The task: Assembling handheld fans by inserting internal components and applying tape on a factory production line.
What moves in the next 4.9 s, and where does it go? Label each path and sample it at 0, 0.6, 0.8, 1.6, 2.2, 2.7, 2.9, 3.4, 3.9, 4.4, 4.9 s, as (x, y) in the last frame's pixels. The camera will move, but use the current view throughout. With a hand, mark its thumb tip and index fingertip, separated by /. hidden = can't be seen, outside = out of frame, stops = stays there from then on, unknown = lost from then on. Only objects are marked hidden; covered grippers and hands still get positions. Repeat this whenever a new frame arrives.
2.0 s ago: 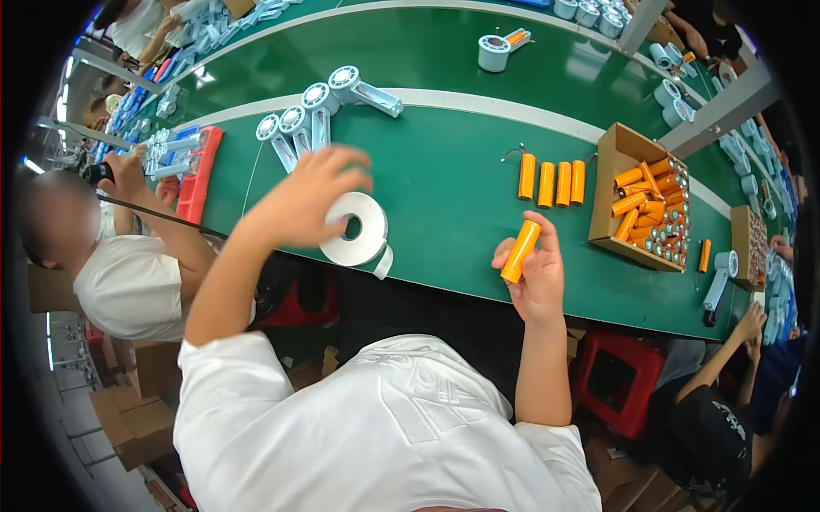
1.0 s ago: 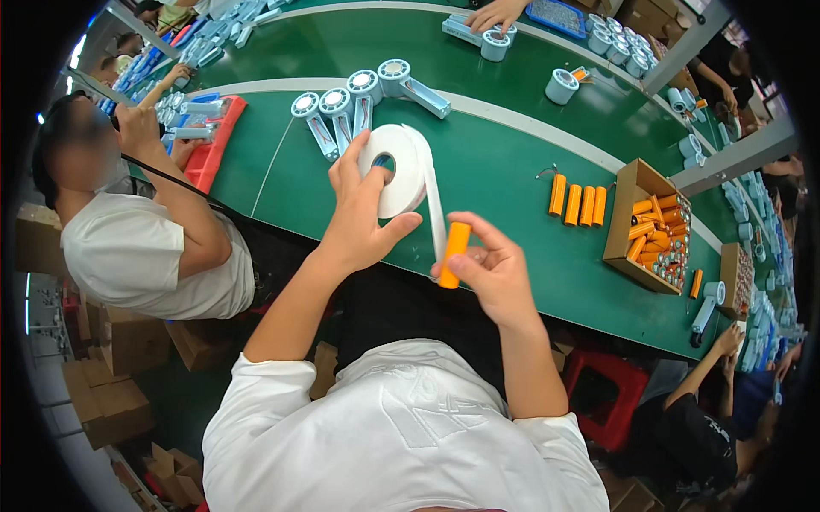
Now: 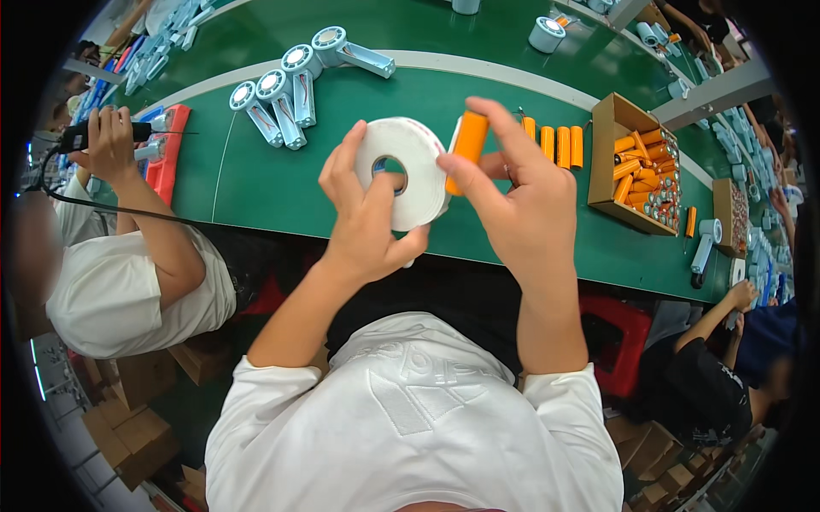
white tape roll: (401, 174) (431, 187) (440, 229) (328, 202) stops
orange battery: (466, 152) (478, 175) (543, 106) (498, 224) (500, 222) (514, 214) (514, 212) (509, 233) (520, 236) (535, 208) (538, 202)
light blue fan body: hidden hidden hidden hidden (247, 21) (247, 21) (247, 21) (247, 21) (247, 27) outside (473, 89)
light blue fan body: hidden hidden hidden hidden (252, 8) (252, 8) (252, 8) (252, 8) (259, 11) outside (431, 80)
light blue fan body: (465, 5) (465, 5) (465, 5) (465, 5) (499, 20) (419, 32) (388, 57) (373, 90) stops
light blue fan body: hidden outside outside outside (497, 1) (399, 16) (365, 38) (352, 72) stops
left hand: (416, 219)/(401, 185) (441, 220)/(433, 175) (436, 272)/(436, 231) (459, 16)/outside (499, 30)/(471, 10) (420, 46)/(385, 35) (394, 74)/(359, 59) outside (282, 19)/(275, 20) (406, 49)/(417, 37) (463, 147)/(452, 130)
right hand: (443, 178)/(456, 118) (452, 168)/(497, 155) (518, 121)/(571, 93) (490, 244)/(504, 198) (486, 246)/(501, 199) (499, 232)/(520, 185) (502, 231)/(523, 184) (492, 253)/(511, 211) (499, 258)/(526, 210) (516, 222)/(549, 176) (522, 220)/(553, 173)

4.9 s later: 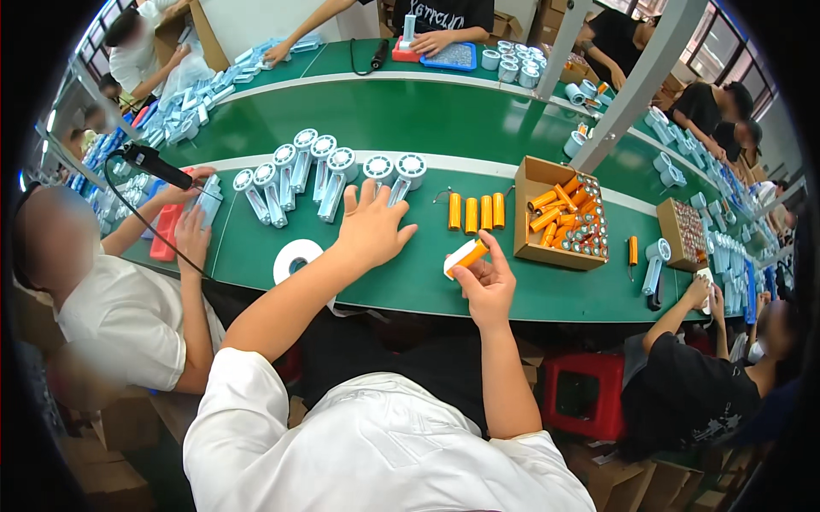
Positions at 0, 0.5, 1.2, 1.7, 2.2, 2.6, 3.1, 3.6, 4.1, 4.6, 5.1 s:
orange battery: (466, 259) (497, 248) (473, 242) (432, 247) (413, 251) (395, 255) (404, 204) (414, 155) (423, 111) stops
orange battery: (455, 211) (455, 211) (455, 211) (455, 211) (455, 211) (455, 211) (455, 211) (455, 211) (455, 211) (397, 243) (368, 248)
light blue fan body: (406, 177) (424, 238) (422, 240) (401, 236) (389, 244) (361, 240) (345, 219) (395, 145) (409, 101) stops
left hand: (407, 225)/(399, 212) (396, 234)/(411, 226) (414, 254)/(410, 251) (422, 256)/(420, 254) (421, 253)/(425, 251) (412, 269)/(410, 267) (387, 285)/(380, 281) (368, 262)/(363, 252) (320, 287)/(314, 276) (379, 268)/(376, 242) (376, 268)/(384, 251)
right hand: (454, 275)/(477, 233) (481, 264)/(508, 231) (482, 265)/(513, 240) (464, 272)/(460, 255) (455, 269)/(439, 247) (440, 258)/(437, 236) (410, 286)/(403, 286) (428, 185)/(430, 205) (449, 163)/(468, 153) (408, 250)/(402, 220) (408, 263)/(397, 221)

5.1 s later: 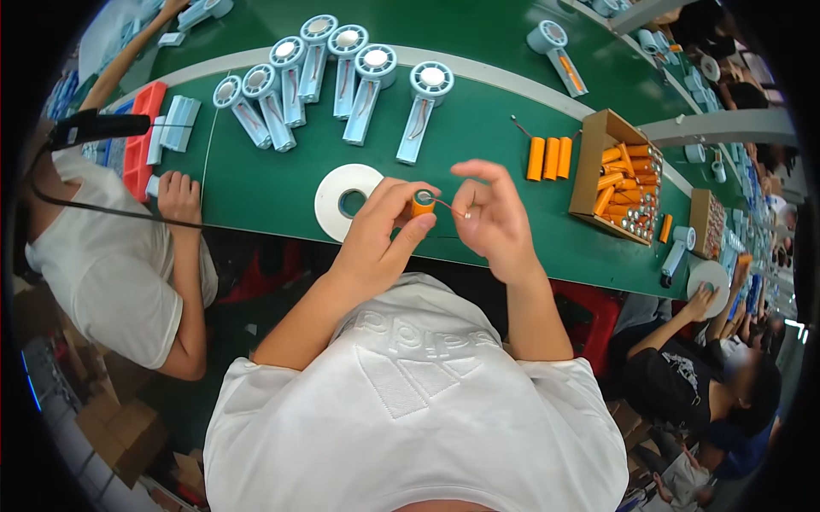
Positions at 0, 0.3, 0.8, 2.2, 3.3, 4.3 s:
white tape roll: (351, 202) (351, 202) (353, 208) (384, 220) (375, 202) (315, 205)
orange battery: (423, 204) (422, 221) (443, 213) (443, 216) (429, 116) (503, 155)
left hand: (424, 220)/(432, 196) (426, 235)/(435, 203) (318, 239)/(339, 216) (373, 256)/(375, 230) (379, 230)/(382, 210) (327, 208)/(327, 191)
right hand: (472, 229)/(465, 172) (429, 250)/(420, 211) (439, 221)/(440, 177) (441, 222)/(422, 186) (397, 127)/(459, 100) (500, 162)/(516, 134)

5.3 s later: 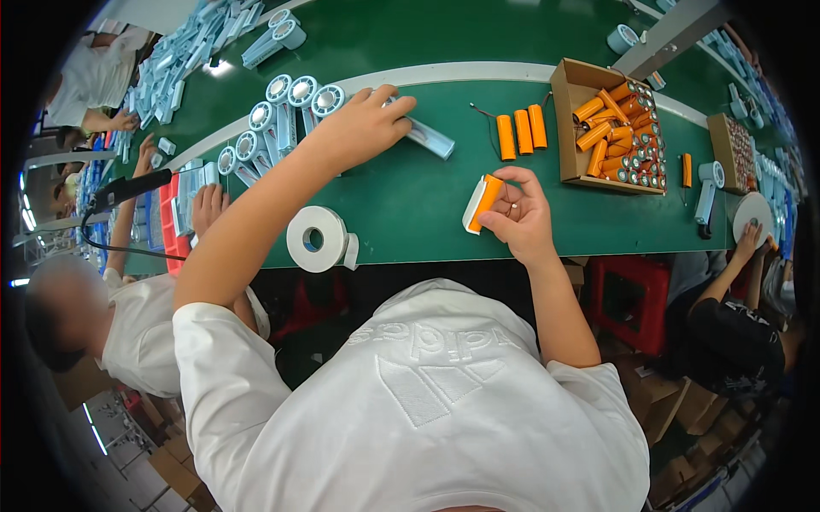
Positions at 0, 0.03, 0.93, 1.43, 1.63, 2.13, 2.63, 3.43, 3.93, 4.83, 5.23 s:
orange battery: (484, 204) (482, 204) (458, 194) (435, 200) (417, 200) (394, 209) (411, 194) (459, 185) (435, 13) (368, 49) (368, 49)
orange battery: (506, 137) (506, 137) (506, 137) (506, 137) (506, 137) (506, 137) (506, 137) (506, 137) (495, 131) (416, 227) (404, 237)
light blue fan body: (420, 133) (421, 131) (419, 194) (407, 198) (400, 197) (396, 205) (413, 196) (445, 182) (420, 16) (345, 61) (345, 61)
left hand: (394, 128)/(399, 121) (393, 128)/(399, 122) (434, 187)/(434, 183) (441, 185)/(439, 184) (436, 186)/(434, 185) (433, 187)/(432, 186) (438, 186)/(435, 185) (417, 182)/(417, 180) (405, 33)/(403, 26) (432, 240)/(429, 217) (426, 252)/(418, 228)
right hand: (480, 223)/(494, 175) (480, 223)/(494, 175) (499, 202)/(532, 192) (495, 203)/(499, 194) (488, 203)/(479, 187) (475, 195)/(453, 168) (483, 189)/(486, 181) (490, 170)/(496, 155) (489, 159)/(501, 130) (447, 220)/(452, 172) (431, 263)/(404, 213)

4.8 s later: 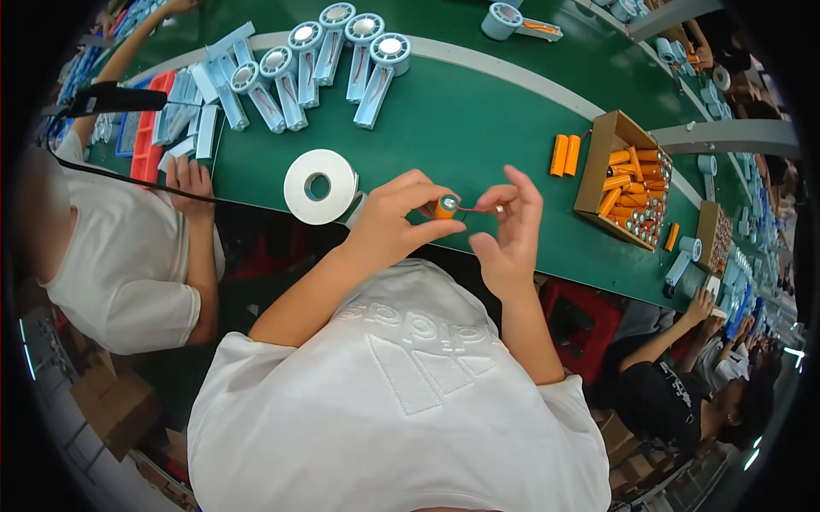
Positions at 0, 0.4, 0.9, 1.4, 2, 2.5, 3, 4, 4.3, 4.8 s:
white tape roll: (320, 186) (320, 186) (320, 186) (334, 187) (369, 140) (413, 186) (426, 199) (367, 181) (340, 173) (340, 173)
orange battery: (445, 207) (435, 215) (432, 225) (441, 200) (422, 210) (494, 201) (482, 196) (521, 121) (519, 160) (498, 164)
light blue fan body: (382, 76) (382, 76) (382, 76) (382, 76) (382, 76) (382, 76) (382, 76) (382, 76) (382, 76) (416, 87)
left hand: (448, 224)/(454, 200) (444, 235)/(443, 209) (432, 244)/(435, 211) (322, 228)/(324, 204) (398, 185)/(372, 159) (411, 225)/(401, 197) (424, 240)/(418, 214) (397, 224)/(373, 193) (350, 146)/(339, 128) (379, 79)/(395, 73)
right hand: (474, 210)/(496, 167) (448, 247)/(440, 190) (431, 242)/(432, 204) (434, 211)/(444, 161) (418, 231)/(423, 172) (484, 217)/(496, 163) (476, 214)/(475, 162) (514, 128)/(545, 104) (511, 165)/(534, 137) (490, 177)/(511, 139)

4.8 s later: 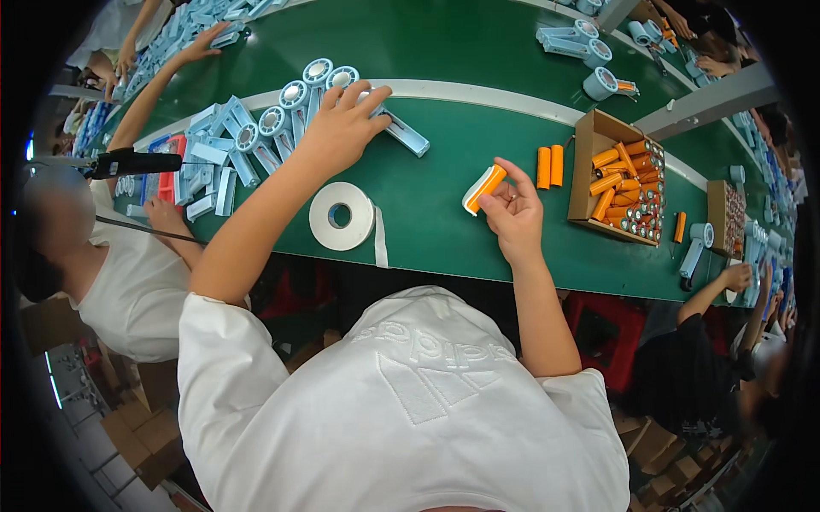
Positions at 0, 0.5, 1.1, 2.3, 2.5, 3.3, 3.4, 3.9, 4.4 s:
orange battery: (484, 188) (473, 194) (474, 193) (516, 198) (517, 198) (495, 205) (489, 204) (461, 191) (466, 196)
light blue fan body: (397, 128) (401, 129) (405, 128) (424, 150) (425, 153) (448, 197) (448, 196) (435, 197) (439, 199)
left hand: (366, 124)/(380, 117) (373, 123)/(383, 119) (378, 118)/(384, 116) (401, 147)/(403, 143) (401, 150)/(403, 149) (435, 191)/(441, 188) (436, 192)/(442, 187) (432, 193)/(431, 191) (435, 192)/(434, 190)
right hand: (480, 202)/(495, 162) (468, 207)/(482, 165) (467, 206)/(481, 166) (510, 209)/(532, 177) (509, 209)/(534, 178) (492, 211)/(506, 205) (490, 210)/(497, 203) (477, 199)/(461, 180) (475, 198)/(459, 173)

